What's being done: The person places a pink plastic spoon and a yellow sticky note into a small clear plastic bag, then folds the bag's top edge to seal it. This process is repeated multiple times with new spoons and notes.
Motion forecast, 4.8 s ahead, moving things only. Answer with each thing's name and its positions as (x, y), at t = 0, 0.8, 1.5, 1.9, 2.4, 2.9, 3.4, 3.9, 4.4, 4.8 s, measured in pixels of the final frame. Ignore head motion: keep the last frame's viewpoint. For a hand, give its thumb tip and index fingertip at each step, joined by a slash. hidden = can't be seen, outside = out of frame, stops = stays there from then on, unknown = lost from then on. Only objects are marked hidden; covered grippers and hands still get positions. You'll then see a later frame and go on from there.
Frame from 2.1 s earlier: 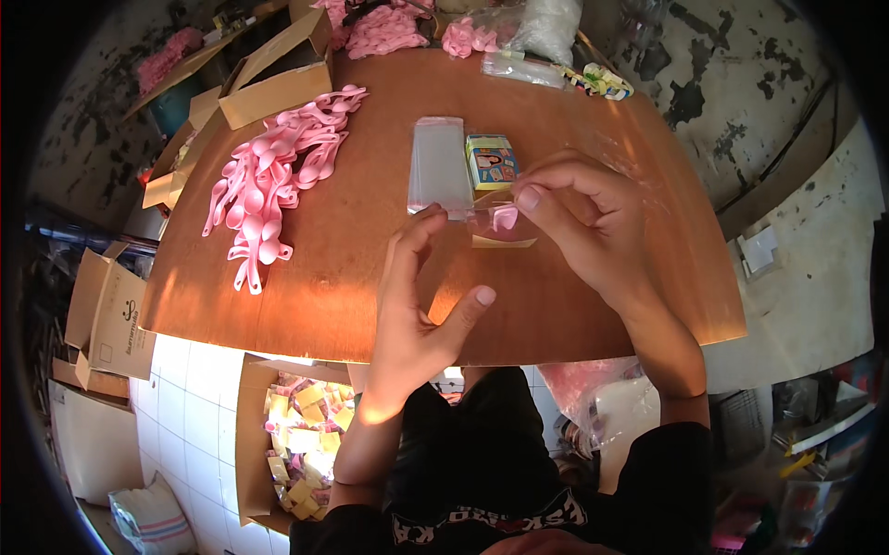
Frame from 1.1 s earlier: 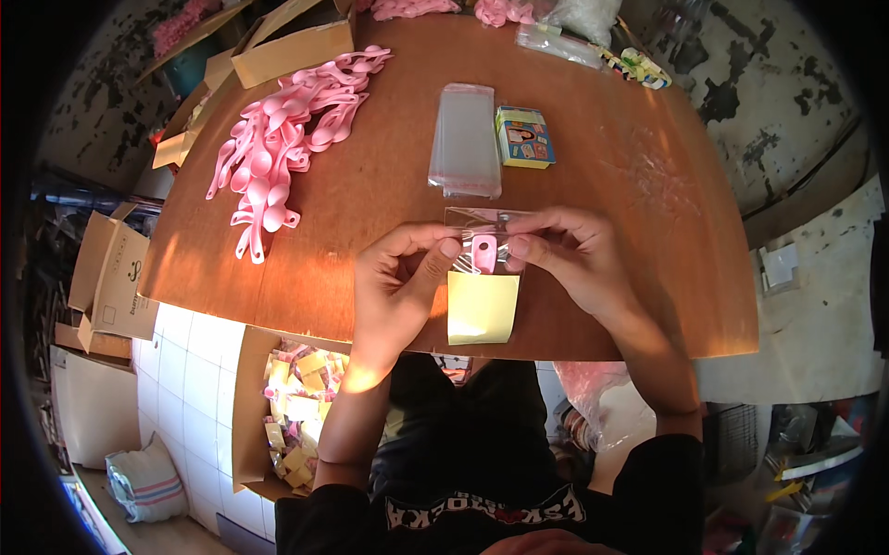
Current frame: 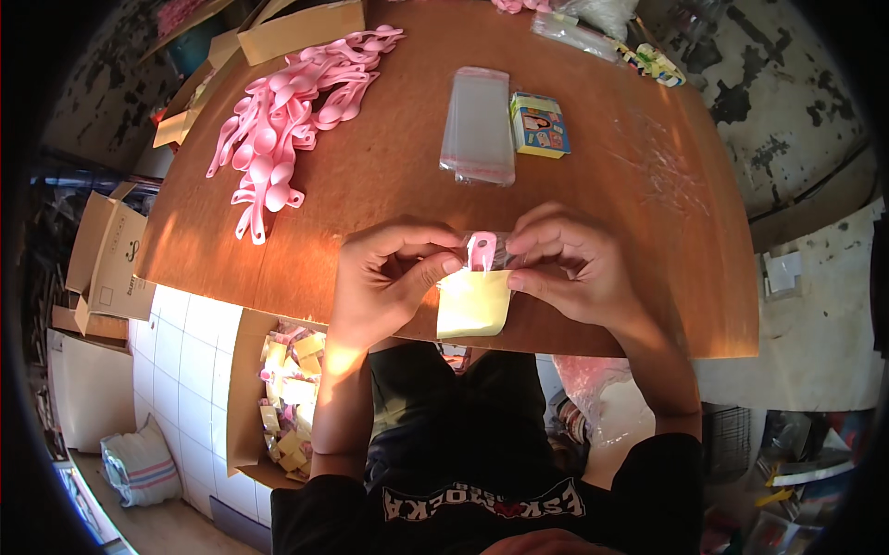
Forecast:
clear packet with pink spoon and yellow card: (475, 287) (289, 348) hidden hidden hidden hidden hidden hidden hidden hidden
small clear plastic bag: (478, 125) (478, 125) (478, 125) (478, 125) (478, 125) (482, 123) (478, 127) (480, 137) (478, 139) (493, 136)
left hand: (457, 268)/(452, 236) (268, 360)/(272, 353) (287, 340)/(282, 334) (289, 342)/(283, 335) (260, 334)/(248, 330) (280, 291)/(264, 267) (453, 144)/(461, 131) (457, 178)/(467, 140) (457, 165)/(461, 152) (461, 147)/(464, 139)
right hand: (514, 282)/(511, 252) (514, 285)/(504, 252) (487, 215)/(487, 168) (479, 209)/(484, 167) (481, 214)/(486, 171) (482, 175)/(487, 171) (490, 164)/(493, 161) (502, 149)/(501, 136) (487, 169)/(491, 156) (524, 133)/(527, 118)

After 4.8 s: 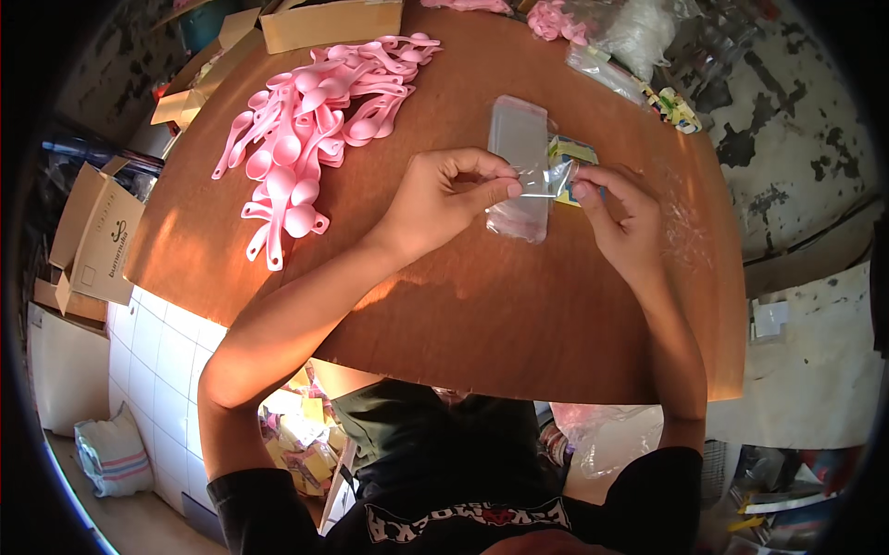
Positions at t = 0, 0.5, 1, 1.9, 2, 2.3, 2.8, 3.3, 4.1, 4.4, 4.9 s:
small clear plastic bag: (536, 180) (517, 166) (518, 175) (524, 193) (522, 193) (510, 214) (516, 218) (514, 215) (488, 218) (491, 234) (499, 249)
yellow card with printed front: (574, 169) (597, 181) (561, 163) (501, 222) (500, 222) (496, 241) (509, 239) (508, 241) (477, 235) (475, 249) (483, 263)
pink plastic spoon: hidden hidden hidden hidden hidden hidden hidden (391, 88) (603, 89) (597, 143) (571, 174)
left hand: (510, 194)/(513, 184) (497, 163)/(498, 153) (511, 185)/(511, 144) (516, 201)/(523, 160) (517, 202)/(524, 162) (522, 215)/(529, 169) (536, 217)/(546, 175) (541, 219)/(550, 177) (523, 220)/(526, 182) (520, 243)/(529, 203) (530, 233)/(537, 215)
right hand: (575, 190)/(580, 174) (622, 205)/(620, 189) (620, 137)/(618, 128) (545, 209)/(538, 185) (543, 215)/(534, 188) (537, 238)/(521, 205) (496, 123)/(487, 109) (395, 90)/(401, 79) (658, 82)/(656, 69) (649, 120)/(640, 104) (620, 137)/(613, 120)

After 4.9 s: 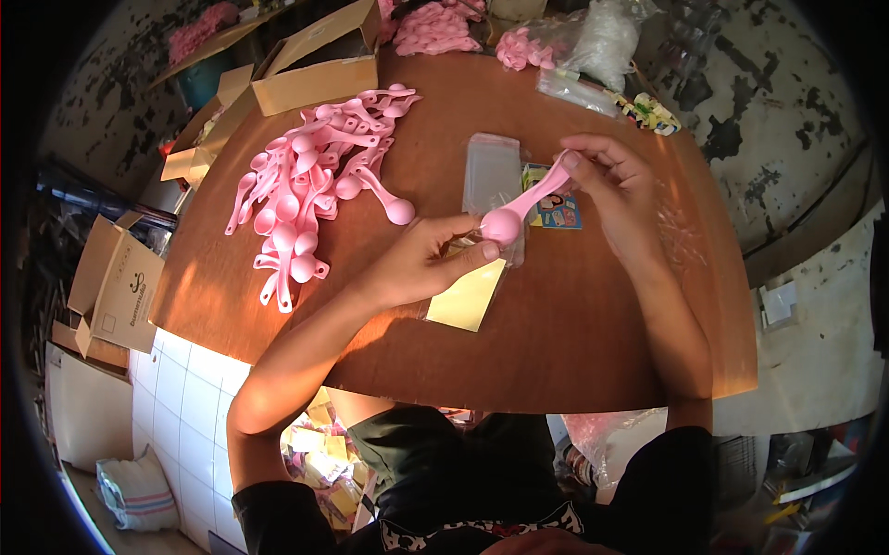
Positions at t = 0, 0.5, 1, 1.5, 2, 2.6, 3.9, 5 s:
small clear plastic bag: (472, 276) (478, 287) (487, 300) (502, 291) (518, 267) (566, 277) (534, 316) (543, 352)
yellow card with printed front: (467, 291) (472, 304) (482, 322) (502, 309) (512, 285) (558, 301) (519, 349) (524, 394)
pink plastic spoon: (529, 198) (534, 205) (524, 228) (527, 236) (552, 246) (581, 262) (510, 337) (537, 373)
left hand: (498, 258)/(506, 241) (504, 250)/(516, 235) (507, 254)/(523, 236) (503, 235)/(521, 226) (519, 224)/(531, 230) (582, 242)/(586, 229) (528, 255)/(540, 244) (537, 326)/(557, 286)
right hand: (568, 155)/(561, 141) (582, 164)/(580, 140) (560, 201)/(567, 178) (562, 205)/(566, 186) (589, 226)/(594, 210) (596, 245)/(603, 233) (598, 236)/(599, 208) (577, 301)/(582, 285)

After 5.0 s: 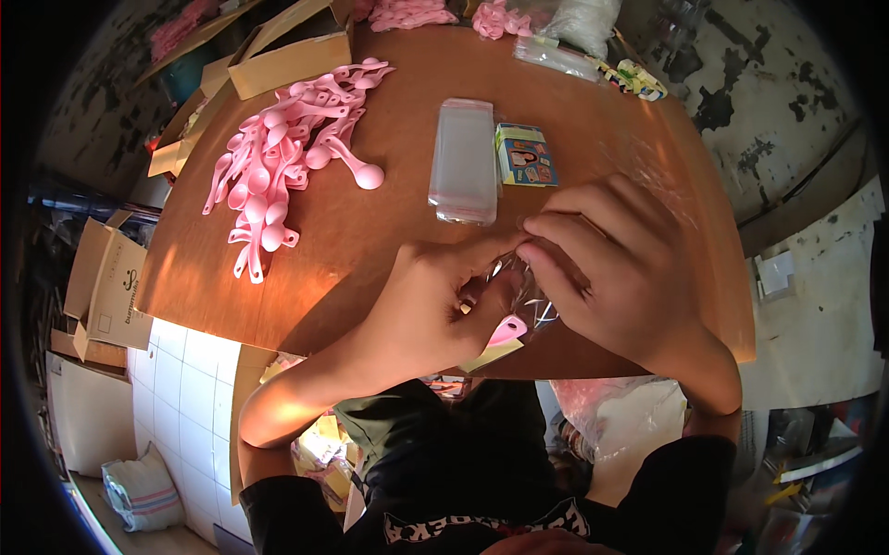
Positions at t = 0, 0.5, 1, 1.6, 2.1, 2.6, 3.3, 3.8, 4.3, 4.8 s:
small clear plastic bag: (513, 305) (548, 311) (519, 270) (523, 244) (481, 264) (473, 255) (492, 258) (494, 260) (490, 261) (484, 280)
yellow card with printed front: (493, 351) (486, 333) (501, 297) (512, 262) (477, 294) (472, 296) (469, 281) (467, 271) (466, 275) (478, 294)
pink plastic spoon: (507, 329) (513, 346) (504, 289) (528, 260) (481, 286) (476, 287) (492, 275) (491, 272) (487, 275) (482, 288)
left hand: (506, 278)/(527, 235) (504, 308)/(529, 257) (493, 252)/(496, 241) (524, 289)/(511, 191) (486, 279)/(478, 239) (491, 288)/(484, 250) (483, 283)/(483, 237) (484, 277)/(486, 228) (474, 283)/(482, 226) (478, 318)/(486, 228)
right hand: (547, 249)/(549, 229) (620, 255)/(620, 245) (678, 192)/(686, 172) (553, 203)/(546, 194) (510, 240)/(498, 229) (525, 229)/(521, 210) (536, 210)/(525, 230) (516, 220)/(524, 259) (526, 246)/(514, 235) (525, 252)/(519, 240)

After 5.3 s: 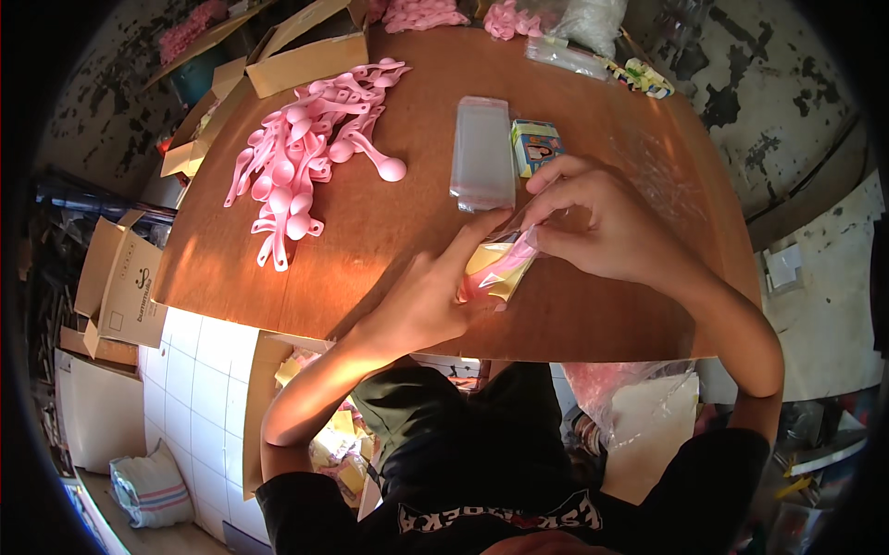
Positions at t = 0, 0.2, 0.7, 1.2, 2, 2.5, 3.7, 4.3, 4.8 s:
small clear plastic bag: (500, 264) (505, 258) (512, 233) (521, 230) (558, 203) (547, 264) (519, 252) (508, 256) (509, 266)
yellow card with printed front: (496, 272) (501, 267) (498, 249) (496, 253) (566, 241) (523, 305) (520, 271) (507, 274) (505, 280)
pink plastic spoon: (500, 268) (506, 262) (522, 227) (568, 195) (563, 212) (548, 264) (524, 228) (517, 233) (518, 239)
left hand: (498, 300)/(501, 209) (503, 304)/(498, 200) (488, 284)/(482, 211) (485, 284)/(491, 245) (546, 228)/(528, 158) (543, 203)/(550, 194) (508, 271)/(507, 222) (474, 218)/(482, 212) (472, 226)/(487, 214)
right hand: (542, 239)/(532, 225) (549, 224)/(542, 214) (579, 186)/(574, 182) (628, 148)/(618, 151) (593, 168)/(584, 159) (612, 181)/(623, 134) (538, 214)/(525, 197) (534, 218)/(521, 209) (547, 232)/(535, 225)

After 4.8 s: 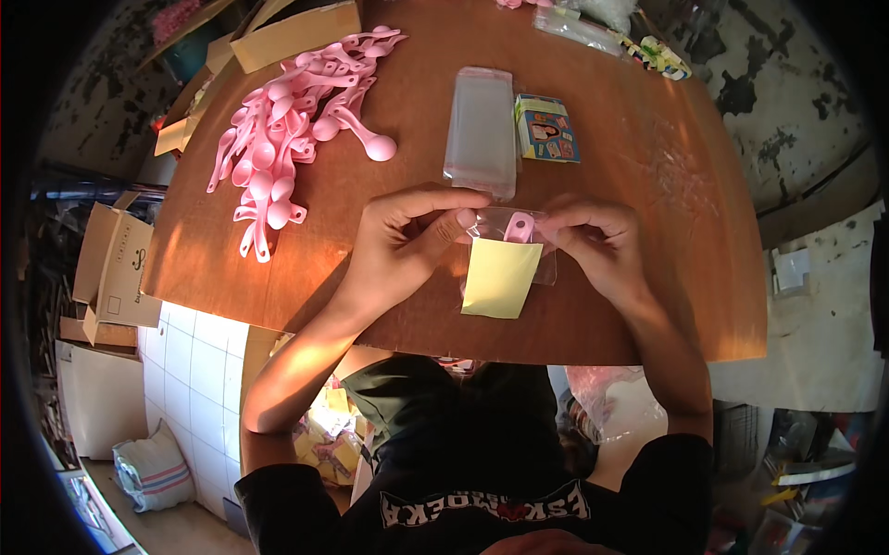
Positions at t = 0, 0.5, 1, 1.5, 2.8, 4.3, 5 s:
small clear plastic bag: (481, 130) (481, 130) (481, 130) (481, 130) (450, 150) (479, 213) (442, 235)
yellow card with printed front: (547, 129) (547, 129) (547, 129) (547, 129) (547, 129) (469, 237) (455, 240)
left hand: (465, 219)/(483, 205) (467, 226)/(482, 219) (488, 248)/(484, 194) (296, 374)/(287, 354) (447, 151)/(452, 141) (499, 206)/(506, 181) (492, 213)/(492, 127)
right hand: (550, 226)/(537, 219) (543, 251)/(532, 230) (528, 257)/(530, 221) (526, 244)/(523, 201) (571, 164)/(571, 142) (512, 227)/(505, 199) (440, 125)/(440, 104)

